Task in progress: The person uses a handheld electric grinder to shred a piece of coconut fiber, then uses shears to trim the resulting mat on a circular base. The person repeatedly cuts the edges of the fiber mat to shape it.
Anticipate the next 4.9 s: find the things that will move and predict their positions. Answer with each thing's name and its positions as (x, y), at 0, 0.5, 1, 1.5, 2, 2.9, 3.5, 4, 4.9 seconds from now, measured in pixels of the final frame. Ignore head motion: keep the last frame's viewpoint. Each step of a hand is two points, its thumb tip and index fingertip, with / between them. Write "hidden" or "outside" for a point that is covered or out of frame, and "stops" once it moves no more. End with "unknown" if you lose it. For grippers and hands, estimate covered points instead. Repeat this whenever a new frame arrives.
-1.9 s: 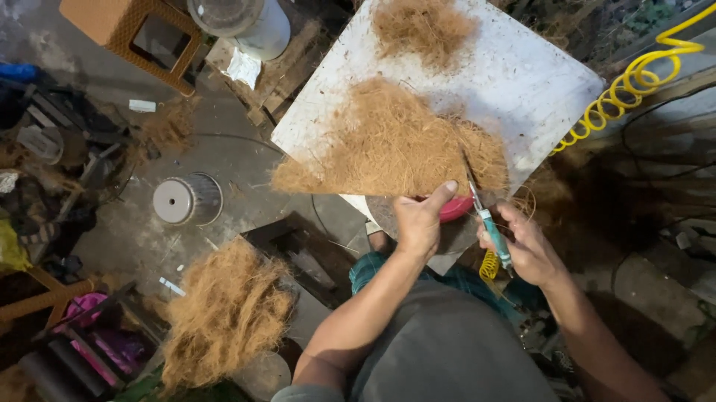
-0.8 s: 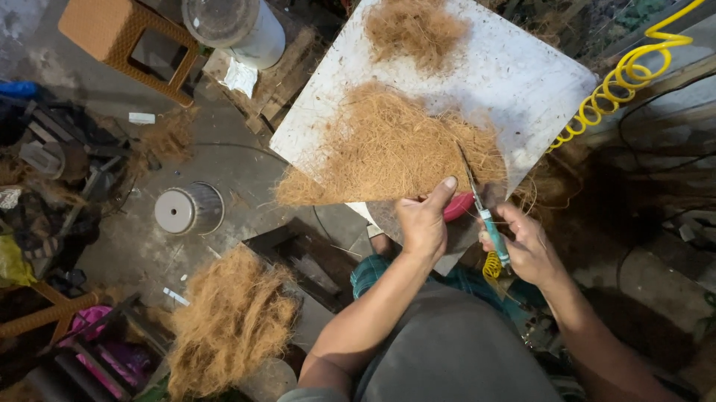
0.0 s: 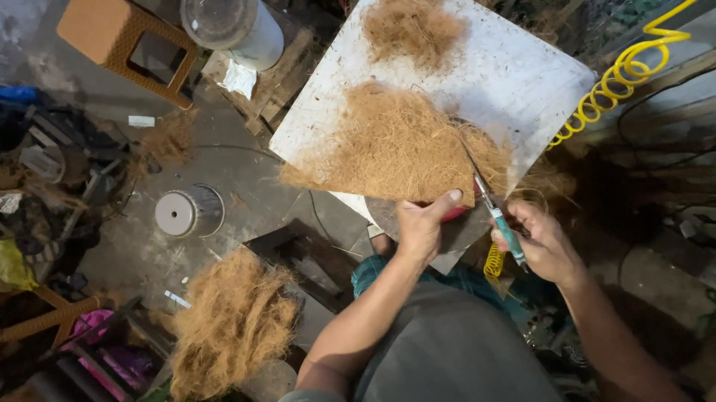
coconut fiber mat: (394, 154) (397, 144) (397, 142) (397, 141) (403, 142) (417, 144) (416, 137) (422, 137) (424, 140)
teal-handled shears: (493, 208) (496, 210) (491, 205) (493, 204) (496, 204) (508, 205) stops
left hand: (454, 205)/(437, 190) (440, 167)/(417, 151) (443, 168)/(415, 147) (441, 175)/(419, 161) (444, 173)/(420, 153) (453, 188)/(442, 180) (428, 158)/(406, 133) (438, 156)/(415, 134) (438, 165)/(417, 143)
right hand: (489, 232)/(494, 222) (490, 235)/(491, 223) (486, 230)/(488, 221) (488, 228)/(497, 220) (491, 228)/(498, 216) (505, 228)/(508, 225) (503, 234)/(496, 219) (495, 228)/(491, 220) (496, 230)/(507, 222)

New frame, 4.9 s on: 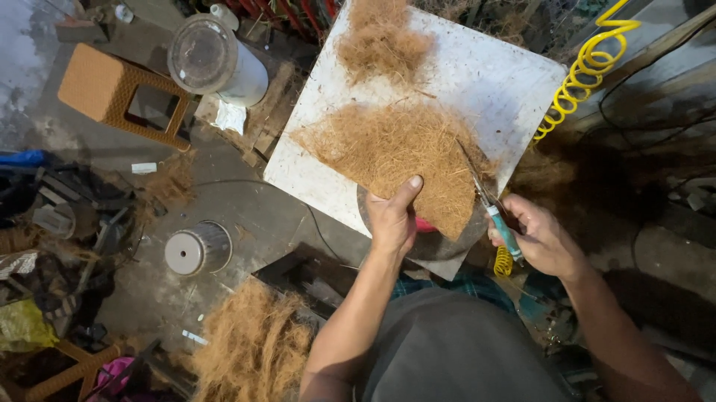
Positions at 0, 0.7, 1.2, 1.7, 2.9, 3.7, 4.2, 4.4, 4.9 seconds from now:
coconut fiber mat: (403, 156) (412, 161) (415, 162) (422, 165) (437, 182) (428, 179) (426, 179) (422, 180) (426, 187)
teal-handled shears: (491, 208) (499, 209) (503, 208) (509, 208) (514, 212) (525, 221) (502, 206) stops
left hand: (419, 178)/(397, 159) (427, 186)/(413, 168) (431, 188)/(415, 166) (435, 193)/(423, 183) (429, 187)/(419, 163) (412, 161)/(413, 146) stops
right hand: (485, 232)/(495, 224) (499, 232)/(502, 226) (506, 232)/(511, 228) (509, 232)/(515, 228) (516, 234)/(518, 228) (530, 246)/(528, 237) (506, 229)/(503, 222) (505, 228)/(499, 218) (507, 231)/(503, 212)

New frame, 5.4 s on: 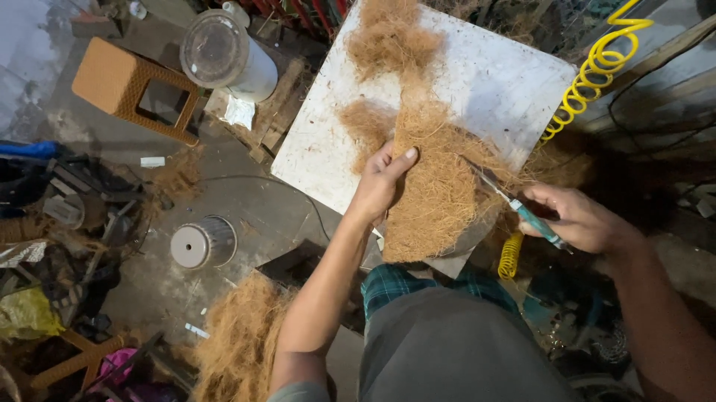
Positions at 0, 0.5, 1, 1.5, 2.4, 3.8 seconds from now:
coconut fiber mat: (431, 179) (445, 197) (425, 180) (406, 174) (418, 192) (419, 203)
teal-handled shears: (514, 203) (506, 198) (529, 220) (511, 226) (484, 197) (489, 203)
left hand: (415, 152)/(424, 146) (430, 168)/(436, 173) (418, 155)/(402, 167) (396, 152)/(392, 157) (413, 167)/(407, 172) (418, 170)/(397, 183)
right hand: (522, 228)/(513, 204) (515, 223)/(502, 196) (547, 244)/(538, 210) (517, 249)/(515, 246) (495, 218)/(491, 209) (504, 226)/(489, 208)

